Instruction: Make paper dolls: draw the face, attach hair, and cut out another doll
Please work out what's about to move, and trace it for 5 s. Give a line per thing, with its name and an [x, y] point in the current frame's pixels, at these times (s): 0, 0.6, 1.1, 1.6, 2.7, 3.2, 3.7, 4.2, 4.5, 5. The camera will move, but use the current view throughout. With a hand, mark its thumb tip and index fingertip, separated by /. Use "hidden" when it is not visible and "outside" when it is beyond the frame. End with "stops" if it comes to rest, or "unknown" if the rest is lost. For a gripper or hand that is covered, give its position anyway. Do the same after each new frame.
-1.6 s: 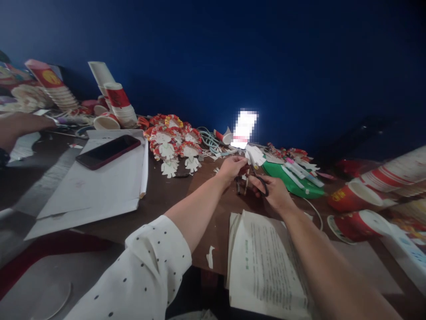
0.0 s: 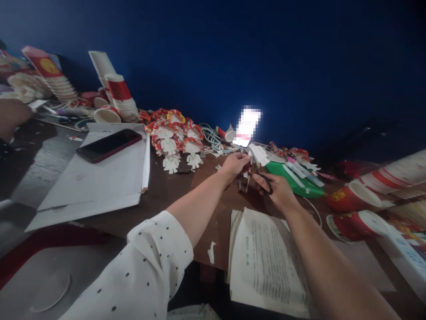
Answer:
black-handled scissors: [257, 172] [257, 173] [258, 172] [257, 173] [259, 172] [256, 174] [268, 171] [277, 169] [275, 168] [271, 167]
white paper doll cutout: [259, 155] [258, 156] [260, 157] [259, 158] [260, 160] [257, 158] [247, 150] [262, 161] [264, 163] [261, 163]
left hand: [253, 156]/[249, 160] [253, 155]/[248, 159] [254, 157]/[248, 160] [252, 156]/[248, 159] [255, 159]/[250, 162] [251, 157]/[246, 159] [239, 151]/[239, 152] [259, 164]/[257, 166] [265, 162]/[257, 167] [256, 161]/[252, 167]
right hand: [252, 174]/[256, 187] [251, 175]/[253, 186] [253, 173]/[256, 187] [252, 174]/[254, 187] [253, 175]/[258, 188] [250, 179]/[248, 182] [254, 174]/[254, 169] [263, 168]/[267, 165] [260, 170]/[265, 165] [256, 172]/[261, 160]

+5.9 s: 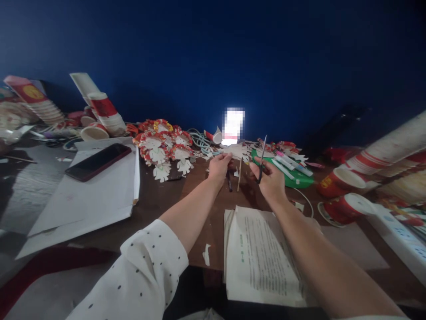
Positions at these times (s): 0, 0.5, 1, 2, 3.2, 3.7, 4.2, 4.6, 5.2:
black-handled scissors: [262, 164] [240, 173] [239, 172] [239, 173] [257, 165] [264, 164] [265, 163] [272, 163] [267, 161]
white paper doll cutout: [238, 153] [229, 147] [229, 148] [229, 149] [232, 147] [241, 153] [249, 161] [257, 157] [248, 158]
left hand: [232, 153]/[231, 156] [227, 151]/[225, 153] [228, 151]/[225, 152] [229, 152]/[227, 152] [234, 152]/[229, 153] [239, 157]/[234, 157] [243, 163]/[242, 156] [247, 163]/[247, 159] [247, 165]/[245, 160]
right hand: [250, 163]/[253, 159] [235, 175]/[235, 179] [236, 176]/[235, 176] [237, 175]/[235, 176] [248, 164]/[248, 165] [254, 162]/[252, 162] [252, 165]/[254, 160] [260, 162]/[262, 158] [253, 165]/[256, 158]

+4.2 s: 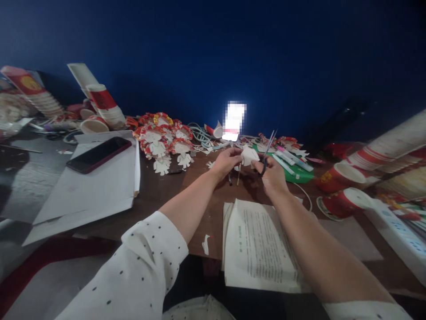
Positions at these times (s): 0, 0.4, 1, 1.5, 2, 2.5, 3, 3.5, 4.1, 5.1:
white paper doll cutout: [250, 156] [257, 151] [249, 152] [249, 152] [251, 151] [251, 151] [250, 151] [250, 151] [246, 152] [248, 155]
left hand: [243, 157]/[243, 150] [247, 157]/[247, 153] [247, 159]/[245, 154] [246, 159]/[245, 154] [248, 159]/[246, 154] [242, 153]/[243, 154] [244, 153]/[242, 154] [243, 152]/[242, 153] [251, 156]/[246, 156] [248, 160]/[245, 159]

